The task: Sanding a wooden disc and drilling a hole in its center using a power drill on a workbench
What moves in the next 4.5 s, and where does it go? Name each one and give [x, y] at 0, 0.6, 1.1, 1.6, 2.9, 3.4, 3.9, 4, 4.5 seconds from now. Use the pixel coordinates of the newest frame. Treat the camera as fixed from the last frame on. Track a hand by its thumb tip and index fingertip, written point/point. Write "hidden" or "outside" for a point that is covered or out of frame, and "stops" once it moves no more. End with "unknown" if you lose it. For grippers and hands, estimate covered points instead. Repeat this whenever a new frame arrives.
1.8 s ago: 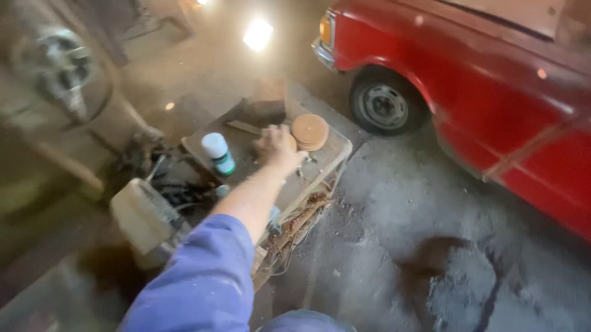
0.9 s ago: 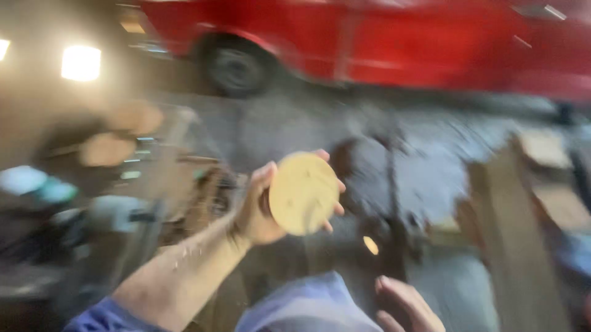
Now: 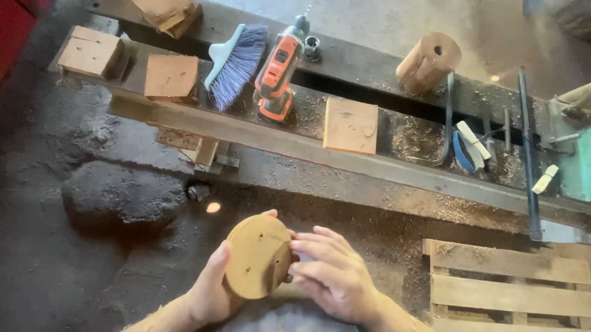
round yellowish wooden disc: [259, 256] [309, 189] [413, 159] [424, 148] [421, 162] [421, 170] [410, 173] [405, 173] [402, 166]
blue sandpaper strip: [464, 153] [464, 153] [466, 144] [454, 134] [423, 153] [433, 175] [417, 188] [426, 180] [411, 179]
left hand: [225, 247]/[272, 216] [290, 182]/[305, 162] [409, 150]/[392, 141] [408, 132]/[417, 128] [404, 139]/[420, 139] [398, 139]/[422, 147] [385, 145]/[409, 149] [380, 148]/[403, 148] [380, 141]/[401, 143]
right hand: [298, 279]/[293, 269] [389, 184]/[385, 177] [461, 154]/[480, 139] [479, 150]/[475, 134] [437, 159]/[427, 149] [448, 175]/[434, 168] [438, 183]/[422, 181] [439, 182]/[426, 177] [428, 177]/[414, 173]

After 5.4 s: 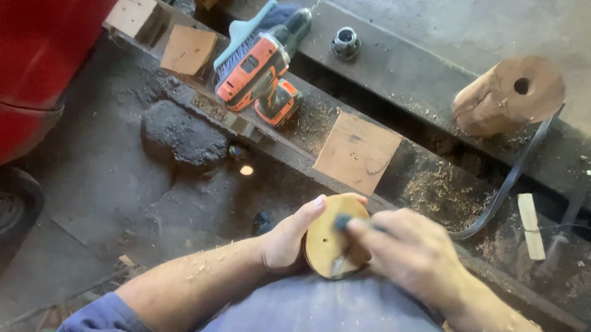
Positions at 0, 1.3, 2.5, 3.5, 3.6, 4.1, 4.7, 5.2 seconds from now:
round yellowish wooden disc: [337, 236] [336, 228] [340, 234] [347, 196] [333, 183] [329, 157] [351, 143] [352, 142]
blue sandpaper strip: [351, 223] [357, 243] [504, 210] [503, 218] stops
left hand: [323, 198]/[363, 204] [313, 191]/[356, 188] [324, 230]/[351, 186] [319, 200]/[322, 201] [310, 188]/[313, 191] [289, 158]/[297, 159] [254, 126]/[248, 112] [287, 91]/[282, 72]
right hand: [362, 246]/[350, 230] [372, 254]/[361, 238] [494, 227]/[519, 210] [350, 209]/[372, 165] [325, 216]/[360, 158] [309, 175]/[342, 132] [334, 172]/[374, 123] [333, 169]/[372, 124]

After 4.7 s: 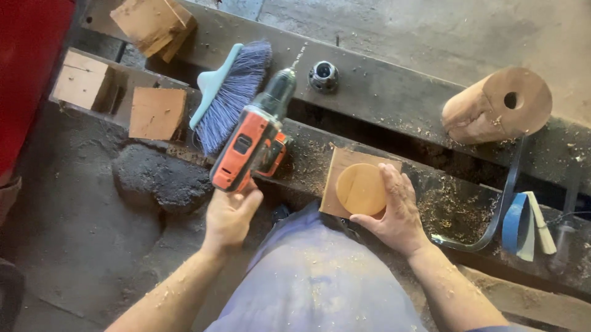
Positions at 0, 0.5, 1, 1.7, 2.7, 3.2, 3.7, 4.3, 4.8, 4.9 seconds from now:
round yellowish wooden disc: [362, 189] [362, 187] [364, 186] [365, 188] [370, 188] [371, 188] stops
orange and black cordless drill: [251, 140] [252, 137] [262, 196] [333, 209] [377, 198] [386, 195] [407, 195] [403, 198] [404, 187] [401, 186]
left hand: [259, 195]/[248, 180] [286, 150]/[275, 130] [262, 194]/[247, 175] [305, 212]/[292, 200] [343, 215]/[324, 215] [349, 213]/[333, 204] [362, 203]/[351, 193] [358, 204]/[349, 194] [359, 199]/[346, 190] [358, 199]/[344, 190]

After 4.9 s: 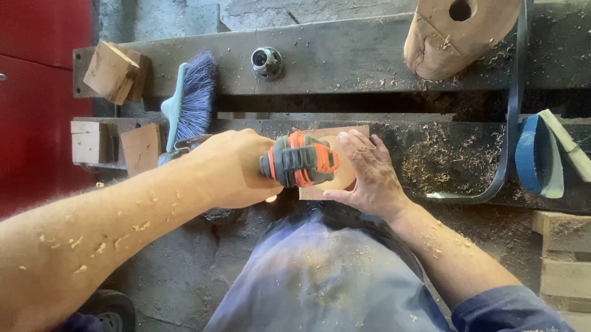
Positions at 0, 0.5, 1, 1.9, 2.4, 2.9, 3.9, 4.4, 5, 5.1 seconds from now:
round yellowish wooden disc: [335, 162] [335, 163] [335, 164] [332, 168] [332, 167] [332, 167] [324, 204] [246, 281] [234, 283] [235, 282]
orange and black cordless drill: [295, 160] [299, 162] [302, 165] [302, 162] [302, 161] [302, 161] [201, 242] [171, 314] [175, 310] [177, 310]
left hand: [280, 184]/[264, 178] [286, 183]/[269, 178] [289, 185]/[275, 182] [297, 193]/[274, 194] [300, 191]/[278, 196] [299, 190]/[277, 197] [207, 231]/[193, 233] [195, 297]/[175, 302] [191, 297]/[186, 297] [192, 294]/[193, 296]
right hand: [324, 196]/[339, 140] [322, 196]/[338, 139] [322, 196]/[337, 140] [325, 201]/[335, 142] [325, 201]/[335, 142] [326, 202]/[334, 141] [348, 263]/[336, 159] outside/[233, 244] outside/[222, 249] outside/[225, 247]

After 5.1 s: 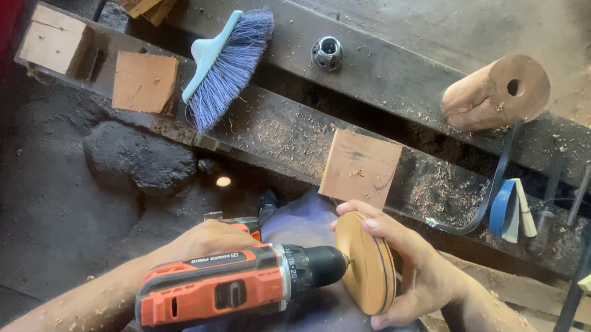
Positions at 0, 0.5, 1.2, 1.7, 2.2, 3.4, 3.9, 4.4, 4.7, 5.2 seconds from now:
round yellowish wooden disc: [364, 264] [369, 258] [361, 272] [386, 239] [408, 237] [371, 219] [366, 223] [361, 228] [363, 237] [354, 234]
orange and black cordless drill: [235, 283] [242, 277] [226, 295] [166, 247] [206, 167] [250, 109] [255, 111] stops
left hand: [253, 269]/[245, 271] [257, 256]/[247, 265] [244, 281]/[240, 283] [189, 217]/[214, 239] [250, 148]/[246, 158] [273, 135]/[265, 110] [263, 186]/[260, 178] [337, 245]/[340, 217] [346, 246]/[339, 235] [334, 251]/[328, 244]
right hand: [378, 328]/[365, 227] [383, 321]/[366, 220] [375, 330]/[354, 232] [420, 284]/[397, 185] [447, 244]/[401, 186] [381, 210]/[381, 183] [371, 228]/[378, 187] [377, 228]/[377, 192] [374, 244]/[364, 220] [366, 231]/[354, 225]

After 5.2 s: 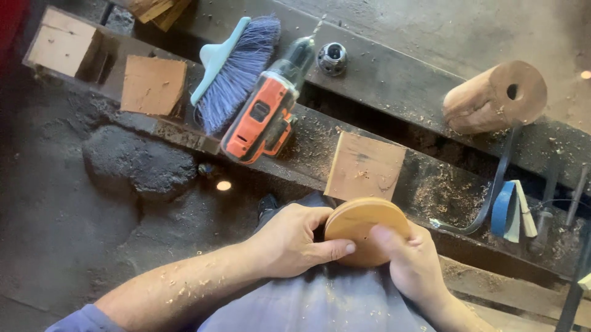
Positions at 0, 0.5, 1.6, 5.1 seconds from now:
round yellowish wooden disc: [367, 231] [312, 234] outside outside
left hand: [350, 247]/[343, 241] [305, 212]/[289, 220] outside/[332, 322] outside
right hand: [377, 229]/[365, 224] [346, 223]/[327, 218] [381, 320]/[343, 283] unknown

